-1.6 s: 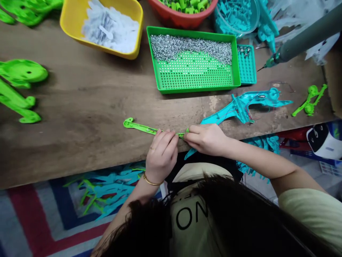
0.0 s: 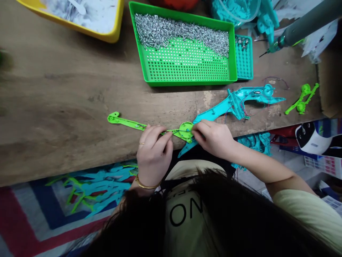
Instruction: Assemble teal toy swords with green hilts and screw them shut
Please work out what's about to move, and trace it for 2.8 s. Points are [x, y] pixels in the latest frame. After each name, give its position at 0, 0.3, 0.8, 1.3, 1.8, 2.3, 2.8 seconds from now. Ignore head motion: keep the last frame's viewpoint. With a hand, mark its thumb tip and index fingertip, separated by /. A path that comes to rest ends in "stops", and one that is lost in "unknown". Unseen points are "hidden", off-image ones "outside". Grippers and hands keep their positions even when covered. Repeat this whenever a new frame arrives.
left hand: [168, 140]/[176, 135] [169, 139]/[175, 135] [174, 137]/[177, 134] [203, 137]/[199, 123] [202, 136]/[200, 122] stops
right hand: [194, 131]/[195, 132] [196, 123]/[198, 123] [196, 121]/[198, 124] [201, 126]/[200, 127] [205, 115]/[206, 116] [205, 117]/[206, 117] [215, 109]/[214, 110]

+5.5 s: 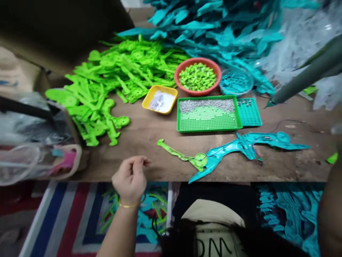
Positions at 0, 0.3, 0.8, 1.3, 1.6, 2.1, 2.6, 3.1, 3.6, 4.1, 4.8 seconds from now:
green hooked arm half with round hub: [182, 156] [182, 156] [182, 156] [182, 156] [175, 150] [177, 154] [177, 154] [176, 153] [172, 153] stops
translucent curved plastic blade: hidden hidden [199, 146] [172, 154] [166, 157] [167, 156] [173, 154] [173, 156] [171, 158] stops
left hand: [142, 158]/[145, 158] [151, 153]/[150, 157] [148, 153]/[149, 152] [153, 152]/[151, 147] [155, 148]/[155, 138] [164, 150]/[160, 143] [164, 149]/[160, 143] [164, 150]/[161, 143] [130, 100]/[129, 96] [90, 90]/[87, 87] [147, 137]/[145, 135]

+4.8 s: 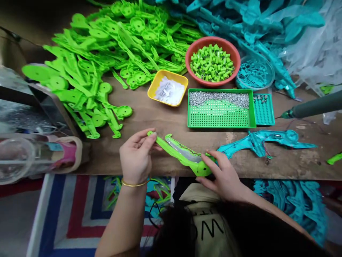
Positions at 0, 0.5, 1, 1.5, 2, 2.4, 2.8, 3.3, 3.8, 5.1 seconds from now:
translucent curved plastic blade: [187, 153] [190, 157] [190, 156] [189, 158] [189, 158] [183, 159] [182, 160] hidden hidden [186, 163]
green arm cover with round hub: [181, 157] [205, 129] [207, 127] [190, 152] [191, 152] [185, 154] [183, 155] [172, 156] [177, 163] [183, 158]
left hand: [160, 135]/[156, 130] [170, 140]/[169, 136] [173, 141]/[167, 135] [172, 143]/[168, 136] [172, 142]/[169, 137] [171, 145]/[164, 139] [169, 145]/[165, 140] [166, 152]/[160, 146] [194, 166]/[191, 162] [157, 151]/[162, 145]
right hand: [199, 177]/[201, 158] [218, 151]/[220, 137] [217, 150]/[220, 136] [208, 167]/[205, 155] [207, 168]/[204, 155] [192, 161]/[202, 156] [193, 159]/[202, 158] [177, 158]/[180, 157] [196, 169]/[200, 165] [202, 165]/[206, 158]

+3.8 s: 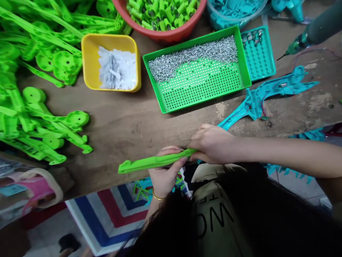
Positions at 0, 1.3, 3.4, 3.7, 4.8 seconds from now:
translucent curved plastic blade: hidden [173, 162] [181, 158] stops
green arm cover with round hub: [167, 159] [170, 156] [192, 146] stops
green hooked arm half with round hub: hidden hidden outside outside [311, 100]
thin red and blue wire: [313, 49] hidden [250, 85] [261, 93] [315, 128]
left hand: [186, 157]/[181, 154] [120, 165]/[130, 152] unknown
right hand: [190, 159]/[194, 152] [193, 155]/[198, 144] [286, 58]/[286, 58] outside [304, 134]/[303, 133]

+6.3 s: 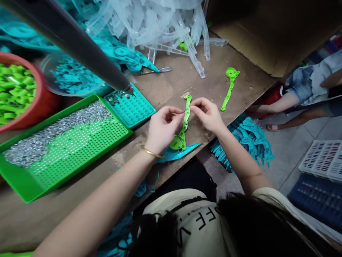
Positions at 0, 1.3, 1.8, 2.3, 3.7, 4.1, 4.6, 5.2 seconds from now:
green hooked arm half with round hub: [185, 124] [184, 125] [186, 125] [186, 124] [183, 126] [183, 126] [182, 125] [178, 125]
thin red and blue wire: [183, 113] [182, 119] [184, 126] [185, 128] [182, 129] [182, 130] [182, 130] [177, 128]
left hand: [184, 117]/[183, 117] [185, 128]/[183, 121] [182, 130]/[184, 125] [185, 131]/[186, 130] [180, 132]/[180, 132] [179, 137]/[181, 135] [179, 140]/[183, 135] [173, 141]/[178, 137]
right hand: [189, 109]/[189, 109] [190, 118]/[184, 112] [186, 120]/[185, 120] [187, 122]/[185, 121] [184, 130]/[182, 129] [183, 130]/[182, 130] [184, 130]/[182, 130] [180, 126]/[177, 124]

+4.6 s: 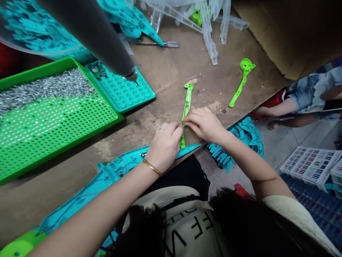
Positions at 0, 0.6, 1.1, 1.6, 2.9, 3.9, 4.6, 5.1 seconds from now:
green hooked arm half with round hub: [185, 116] [180, 116] [181, 112] [181, 111] [178, 119] stops
thin red and blue wire: [183, 123] [178, 120] [181, 114] [181, 115] [176, 125] [172, 130] [168, 134] [165, 138]
left hand: [179, 133]/[184, 129] [172, 134]/[178, 130] [178, 127]/[180, 122] [178, 126]/[181, 119] [173, 139]/[168, 137] [169, 139]/[165, 141] [152, 150]/[159, 140] [153, 153]/[158, 147]
right hand: [186, 123]/[184, 122] [183, 117]/[178, 115] [186, 115]/[181, 111] [185, 116]/[180, 112] [183, 122]/[179, 118] [173, 133]/[174, 132] [170, 134]/[171, 128] [170, 134]/[171, 129]

